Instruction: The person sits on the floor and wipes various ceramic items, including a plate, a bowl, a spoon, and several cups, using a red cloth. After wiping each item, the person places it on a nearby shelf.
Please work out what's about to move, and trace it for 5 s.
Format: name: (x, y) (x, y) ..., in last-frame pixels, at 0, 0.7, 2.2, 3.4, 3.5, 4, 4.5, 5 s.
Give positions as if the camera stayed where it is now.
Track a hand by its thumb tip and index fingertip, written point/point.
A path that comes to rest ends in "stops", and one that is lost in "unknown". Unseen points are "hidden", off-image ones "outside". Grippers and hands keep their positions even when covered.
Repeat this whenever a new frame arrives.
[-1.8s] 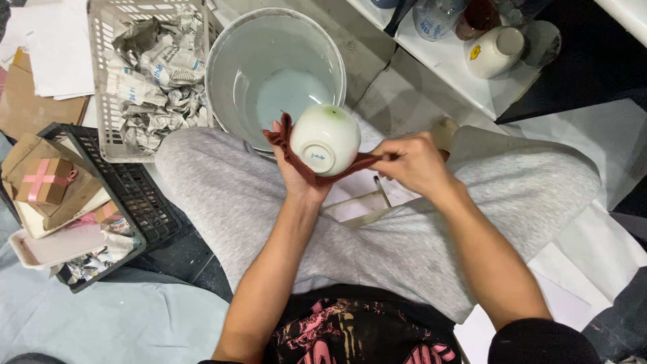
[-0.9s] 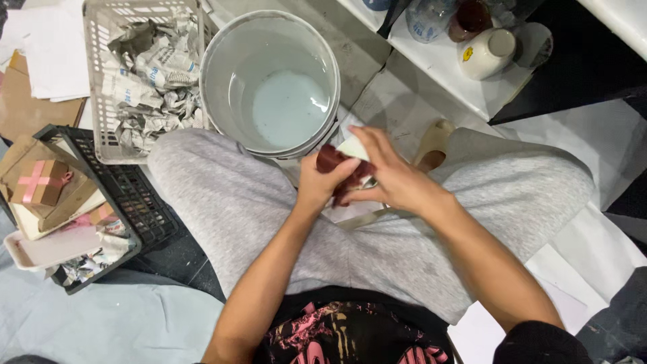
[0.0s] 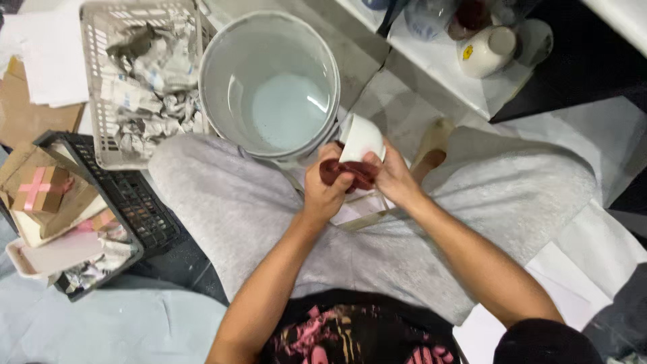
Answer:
dark red cloth: (349, 173) (347, 190) (364, 188) (368, 193) (366, 190) (333, 171) (331, 160) (349, 170)
rounded white ceramic cup: (362, 142) (364, 165) outside outside outside outside outside hidden
white bowl with colorful rim pattern: hidden hidden hidden outside outside outside outside (462, 16)
left hand: (350, 183)/(346, 172) (334, 145)/(356, 157) (343, 158)/(365, 160) (347, 163)/(370, 166) (338, 158)/(366, 162) (306, 148)/(333, 139) (305, 149)/(332, 134) (312, 142)/(342, 138)
right hand: (368, 154)/(357, 137) (357, 196)/(359, 129) (558, 43)/(613, 69) outside outside outside outside (462, 74)/(446, 92)

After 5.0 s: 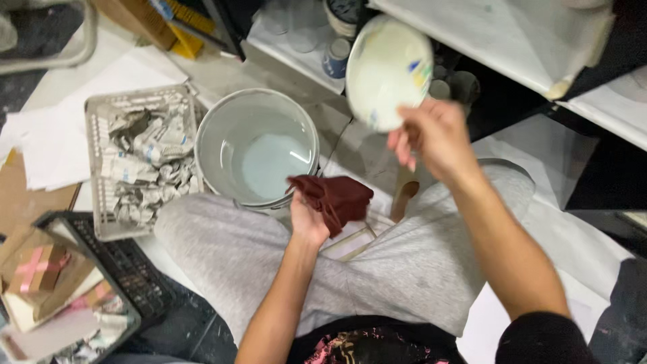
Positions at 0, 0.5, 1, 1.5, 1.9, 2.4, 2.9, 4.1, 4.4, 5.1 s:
dark red cloth: (336, 199) (322, 187) (325, 175) (314, 193) (276, 212) (303, 205) (304, 196) (288, 206) (300, 214) (318, 197)
white bowl with colorful rim pattern: (389, 73) (340, 155) (353, 146) (348, 160) (340, 168) (338, 164) (339, 164) (339, 176) (319, 186) (336, 189)
left hand: (300, 180)/(325, 173) (315, 185)/(324, 176) (322, 186)/(327, 184) (274, 186)/(286, 167) (259, 204)/(264, 188) (308, 198)/(312, 191) (285, 187)/(301, 175) (301, 193)/(301, 179) (309, 187)/(309, 165) (320, 186)/(323, 177)
right hand: (404, 109)/(396, 123) (365, 171)/(366, 183) (376, 161)/(372, 174) (371, 174)/(369, 185) (366, 180)/(365, 192) (367, 180)/(368, 194) (366, 178)/(367, 194) (364, 185)/(361, 197) (346, 197)/(347, 208) (359, 151)/(345, 157)

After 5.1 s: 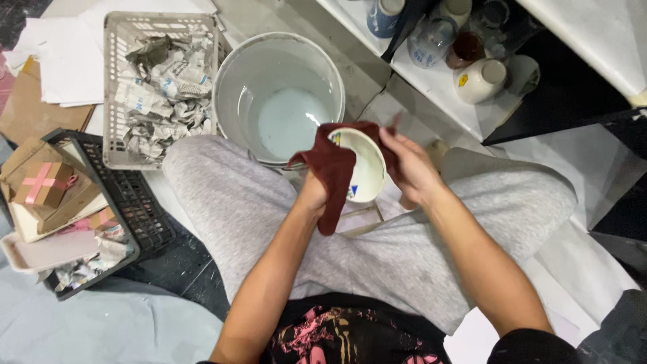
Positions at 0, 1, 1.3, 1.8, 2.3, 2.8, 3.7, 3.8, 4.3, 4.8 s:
dark red cloth: (332, 169) (333, 179) (340, 187) (341, 181) (341, 182) (337, 180) (337, 179) (338, 177) (333, 177) (326, 171)
white bowl with colorful rim pattern: (357, 165) (354, 168) (358, 162) (365, 179) (359, 154) (356, 170) (359, 179) (359, 186) (351, 162) (352, 162)
left hand: (337, 157)/(341, 149) (343, 167)/(339, 154) (347, 166)/(352, 160) (351, 173)/(348, 157) (349, 169)/(351, 153) (341, 167)/(341, 162) (336, 168)/(333, 169) (337, 171)/(335, 170) (330, 169)/(332, 161) (327, 174)/(337, 140)
right hand: (390, 129)/(371, 132) (367, 159)/(364, 126) (365, 168)/(356, 130) (370, 163)/(344, 150) (381, 137)/(377, 134) (367, 147)/(363, 147) (366, 171)/(353, 157) (362, 172)/(350, 162) (361, 157)/(364, 136) (367, 154)/(365, 123)

